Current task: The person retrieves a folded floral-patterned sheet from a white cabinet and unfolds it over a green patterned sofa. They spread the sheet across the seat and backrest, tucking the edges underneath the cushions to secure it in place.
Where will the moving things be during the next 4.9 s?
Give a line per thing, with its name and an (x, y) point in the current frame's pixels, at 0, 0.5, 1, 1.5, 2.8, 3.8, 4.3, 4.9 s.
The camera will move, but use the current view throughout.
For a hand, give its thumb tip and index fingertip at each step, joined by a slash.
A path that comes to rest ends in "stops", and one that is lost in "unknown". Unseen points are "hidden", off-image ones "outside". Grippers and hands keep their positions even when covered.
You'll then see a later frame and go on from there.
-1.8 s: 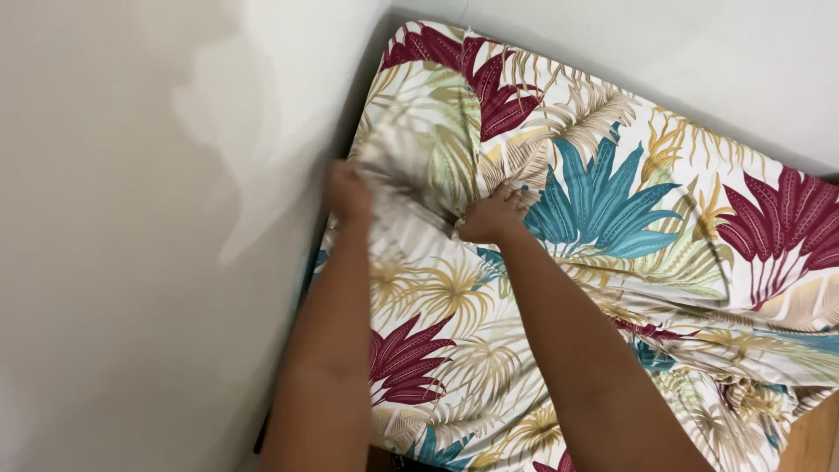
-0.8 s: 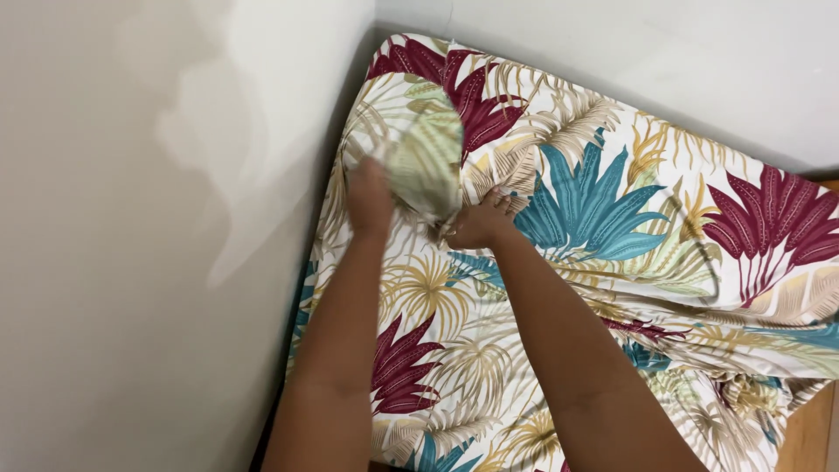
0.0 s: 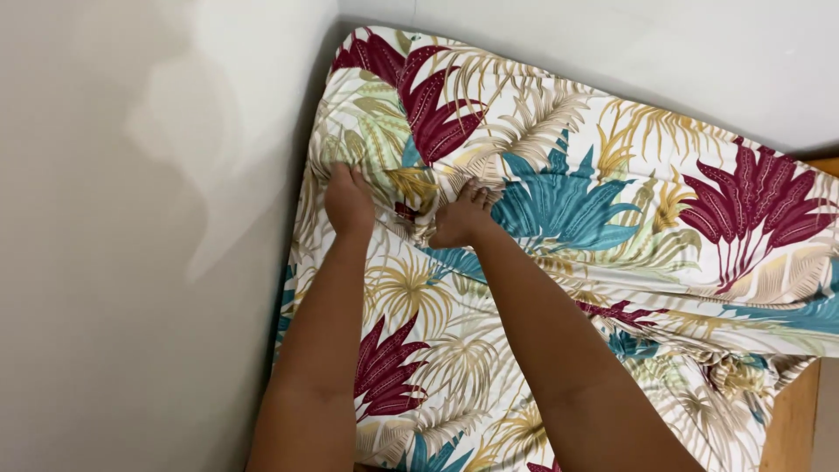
floral-patterned sheet: (564, 286) (566, 285) (574, 293) (621, 329) (607, 273) (621, 276) (641, 292) (656, 305)
left hand: (357, 166)/(349, 174) (286, 103)/(291, 110) (375, 227)/(327, 196) (465, 323)/(458, 276) (570, 288)/(567, 252) (577, 274)/(561, 236) (637, 352)/(647, 310) (787, 386)/(813, 336)
right hand: (432, 244)/(440, 221) (441, 244)/(441, 233) (451, 248)/(445, 226) (505, 258)/(488, 222) (585, 283)/(608, 255) (677, 295)/(699, 258) (723, 315)/(734, 277) (818, 379)/(805, 353)

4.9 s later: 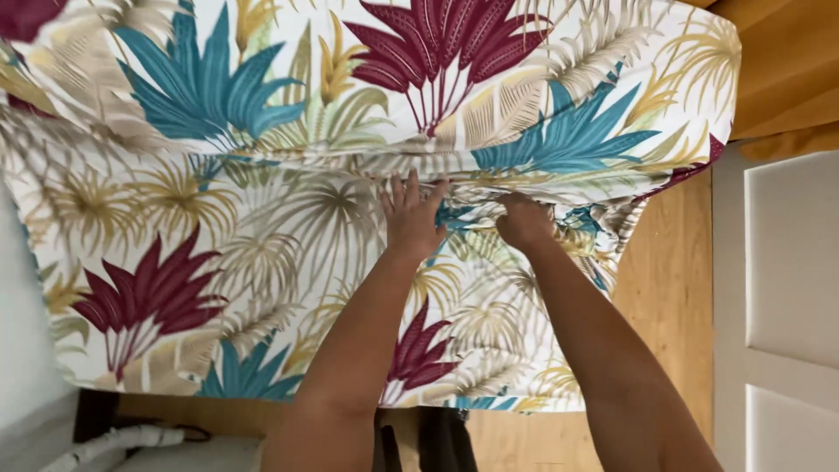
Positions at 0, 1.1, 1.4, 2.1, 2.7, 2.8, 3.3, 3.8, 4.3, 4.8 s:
floral-patterned sheet: (380, 190) (406, 197) (405, 189) (415, 196) (417, 190) (417, 185) (382, 191) (382, 191) (370, 193) (339, 208)
left hand: (442, 230)/(445, 179) (466, 187)/(442, 162) (478, 192)/(452, 168) (474, 215)/(468, 180) (469, 236)/(462, 205) (454, 246)/(444, 211) (342, 304)/(330, 272) (243, 308)/(218, 271) (219, 263)/(190, 223) (176, 249)/(125, 216)
right hand: (503, 219)/(498, 198) (502, 184)/(505, 174) (566, 186)/(576, 166) (552, 233)/(560, 205) (601, 222)/(636, 204) (593, 224)/(630, 212) (410, 293)/(415, 266) (314, 276)/(326, 226) (255, 239)/(270, 189) (232, 226)/(235, 183)

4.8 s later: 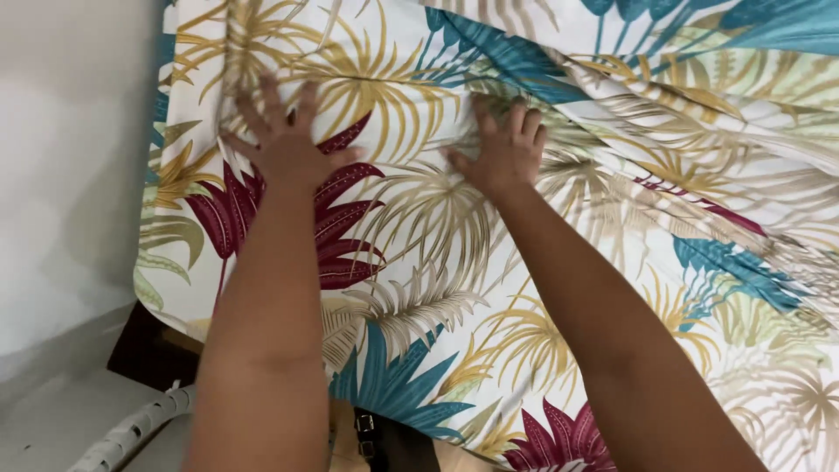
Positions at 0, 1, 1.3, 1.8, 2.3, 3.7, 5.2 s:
floral-patterned sheet: (603, 190) (598, 41) stops
left hand: (362, 159)/(310, 77) (488, 251)/(495, 216) (568, 294)/(597, 244) outside unknown
right hand: (444, 156)/(473, 94) (648, 214)/(663, 174) (735, 272)/(768, 226) outside unknown

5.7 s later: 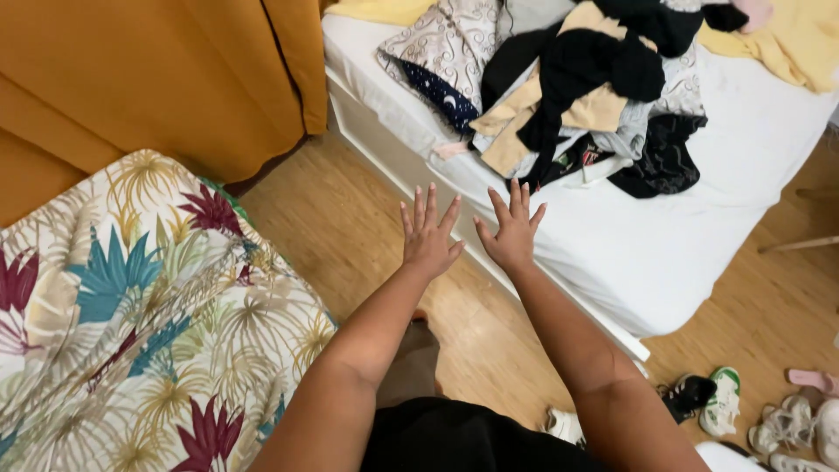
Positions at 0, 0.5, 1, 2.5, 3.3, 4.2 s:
floral-patterned sheet: (111, 354) (111, 354) (111, 354) (111, 354) (133, 270) (143, 285)
left hand: (464, 244)/(459, 193) (453, 174)/(450, 125) (416, 116)/(390, 78) (246, 185)/(232, 226) (239, 179)/(232, 211) (259, 201)/(277, 227)
right hand: (476, 221)/(489, 189) (445, 147)/(461, 115) (407, 94)/(409, 63) (261, 183)/(251, 162) (252, 169)/(253, 176) (286, 184)/(290, 197)

